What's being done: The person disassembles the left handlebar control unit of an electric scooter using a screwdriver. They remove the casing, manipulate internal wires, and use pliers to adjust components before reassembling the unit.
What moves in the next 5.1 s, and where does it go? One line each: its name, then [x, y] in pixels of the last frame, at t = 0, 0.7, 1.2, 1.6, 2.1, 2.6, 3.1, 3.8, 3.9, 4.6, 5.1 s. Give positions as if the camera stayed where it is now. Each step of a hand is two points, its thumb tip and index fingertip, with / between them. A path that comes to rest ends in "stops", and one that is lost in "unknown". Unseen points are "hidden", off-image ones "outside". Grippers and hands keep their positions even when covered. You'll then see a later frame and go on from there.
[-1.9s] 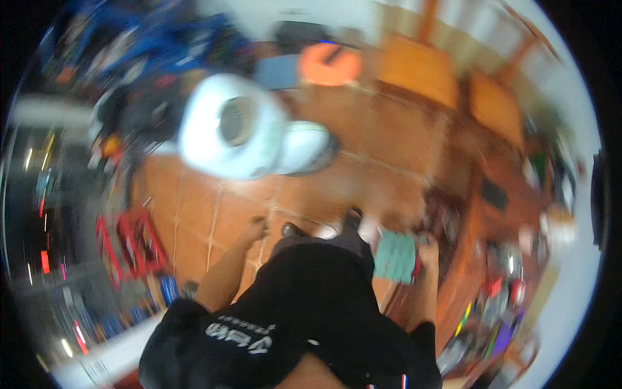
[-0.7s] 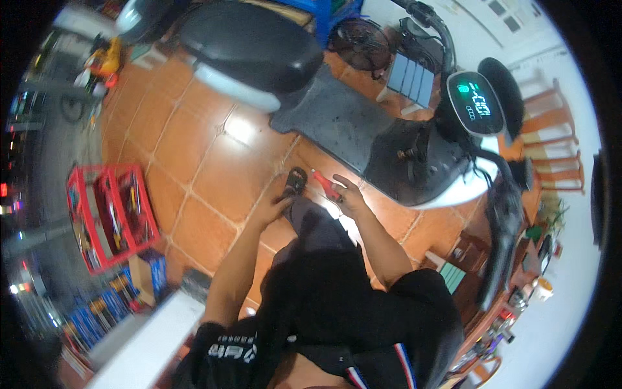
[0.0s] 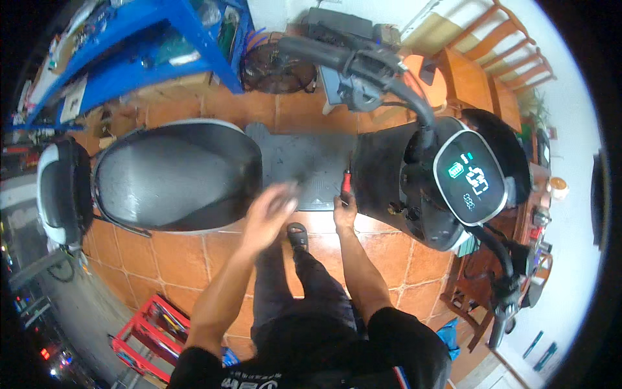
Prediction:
red-handled screwdriver: [346, 184] [355, 180] [370, 188] [362, 207] [354, 226] [348, 241] [457, 211] [452, 179] [451, 179] [452, 175] [455, 180]
black and silver handlebar switch housing: [362, 94] [362, 126] [364, 131] [368, 130] [368, 118] [368, 133] [367, 135] [366, 130] [366, 130] [366, 130] [367, 137]
left hand: [291, 208]/[289, 188] [353, 140]/[359, 116] [360, 159]/[347, 111] [349, 155]/[354, 115] [359, 155]/[354, 109] [343, 128]/[358, 114] [357, 145]/[370, 118] [358, 146]/[369, 115] [358, 146]/[369, 115] [361, 135]/[371, 115] [358, 113]/[376, 124]
right hand: [336, 196]/[343, 191] [356, 195]/[359, 185] [379, 160]/[377, 148] [361, 178]/[361, 172] [337, 197]/[347, 196] [350, 255]/[366, 241] [465, 248]/[508, 239] [470, 207]/[500, 200] [471, 206]/[500, 201] [472, 197]/[501, 193] [487, 207]/[496, 199]

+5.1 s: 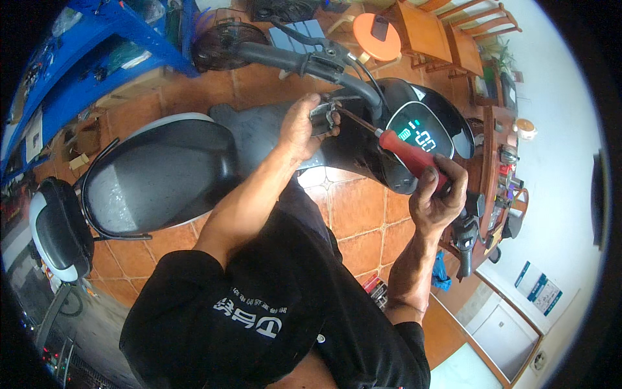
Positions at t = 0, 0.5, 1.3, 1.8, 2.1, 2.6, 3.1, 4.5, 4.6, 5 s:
red-handled screwdriver: [398, 147] [396, 144] [388, 132] [387, 135] [387, 132] [381, 134] [387, 130] [381, 135] [382, 134] [387, 131]
right hand: [427, 166]/[437, 158] [426, 168]/[440, 150] [424, 149]/[441, 126] [429, 152]/[436, 135] [423, 151]/[436, 132] [423, 153]/[434, 123] [429, 146]/[433, 122] [421, 161]/[433, 134] [421, 159]/[434, 132] [422, 154]/[434, 126]

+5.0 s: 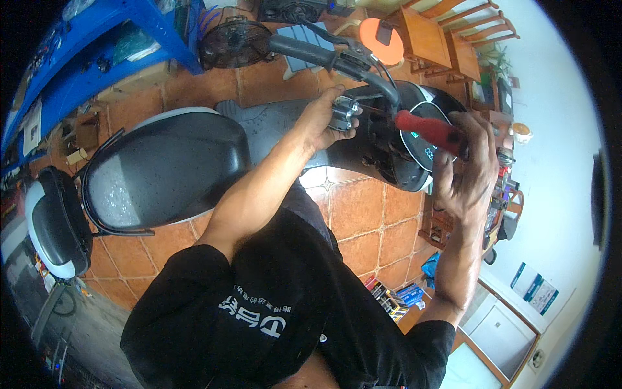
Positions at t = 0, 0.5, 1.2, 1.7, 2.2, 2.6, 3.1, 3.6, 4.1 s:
red-handled screwdriver: [413, 124] [413, 125] [403, 182] [360, 157] [358, 163] [316, 186] [308, 180] [429, 178] [418, 165]
black and silver handlebar switch housing: [344, 113] [343, 113] [344, 112] [343, 113] [341, 108] [332, 107] [325, 103] [339, 110] [340, 111]
left hand: [339, 87]/[351, 97] [340, 87]/[353, 98] [339, 84]/[352, 95] [341, 88]/[352, 93] [340, 84]/[351, 90] [314, 79]/[343, 92] [306, 73]/[342, 88] [323, 82]/[348, 99] [326, 82]/[345, 99]
right hand: [444, 145]/[454, 121] [442, 145]/[458, 124] [425, 163]/[429, 160] [357, 101]/[357, 105] [356, 118]/[363, 118] [313, 155]/[313, 157] [318, 157]/[317, 154] [492, 230]/[497, 213] [477, 189]/[478, 175]

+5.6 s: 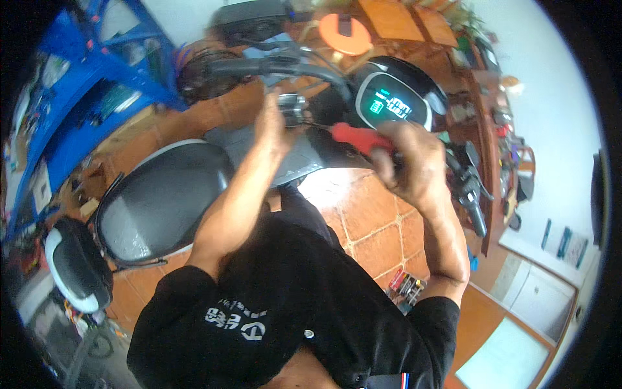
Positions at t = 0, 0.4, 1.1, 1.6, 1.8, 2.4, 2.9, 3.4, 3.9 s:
red-handled screwdriver: [351, 135] [347, 137] [341, 135] [336, 131] [334, 132] [335, 131] [340, 133] [336, 135] [342, 133]
black and silver handlebar switch housing: [293, 110] [283, 106] [281, 103] [288, 106] stops
right hand: [371, 148]/[383, 129] [361, 149]/[372, 124] [356, 153]/[367, 127] [360, 144]/[368, 121] [362, 146]/[368, 119] [369, 143]/[367, 116] [369, 150]/[373, 123] [365, 157]/[369, 127] [372, 147]/[375, 122]

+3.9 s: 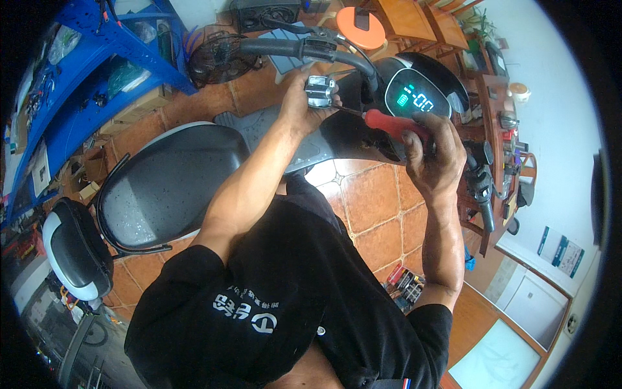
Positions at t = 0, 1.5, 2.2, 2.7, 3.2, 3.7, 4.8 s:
red-handled screwdriver: [383, 122] [362, 166] hidden hidden hidden [324, 176] [396, 114]
left hand: [307, 72]/[328, 74] [308, 70]/[328, 76] [307, 69]/[323, 72] [308, 69]/[323, 75] [302, 69]/[324, 73] [290, 67]/[319, 70] [296, 76]/[316, 70]
right hand: [408, 138]/[417, 115] [348, 107]/[351, 103] [334, 104]/[339, 100] [334, 107]/[339, 100] [338, 102]/[341, 96] [315, 153]/[314, 152] [469, 143]/[472, 130]

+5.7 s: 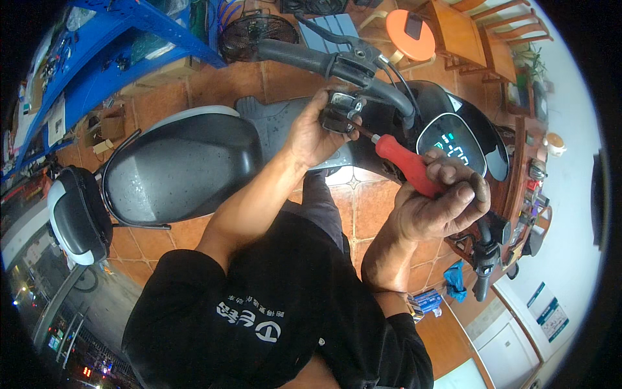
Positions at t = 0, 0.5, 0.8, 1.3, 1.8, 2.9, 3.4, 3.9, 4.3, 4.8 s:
red-handled screwdriver: [396, 154] [395, 149] [393, 148] [391, 149] [397, 148] [434, 150] [401, 145] [397, 152] [406, 150] [410, 154]
black and silver handlebar switch housing: [341, 112] [344, 112] [344, 113] [342, 113] [349, 113] [378, 114] [357, 115] stops
left hand: [318, 91]/[342, 87] [319, 90]/[345, 87] [322, 92]/[346, 90] [324, 91]/[347, 89] [327, 90]/[351, 90] [353, 92]/[373, 92] [336, 95]/[359, 98] [332, 96]/[356, 98] stops
right hand: [470, 195]/[476, 178] [422, 171]/[446, 157] [418, 172]/[439, 159] [415, 184]/[432, 161] [424, 184]/[445, 154] [471, 163]/[475, 134] [441, 167]/[458, 138] [440, 173]/[455, 145] [450, 181]/[463, 150] [457, 181]/[469, 155]

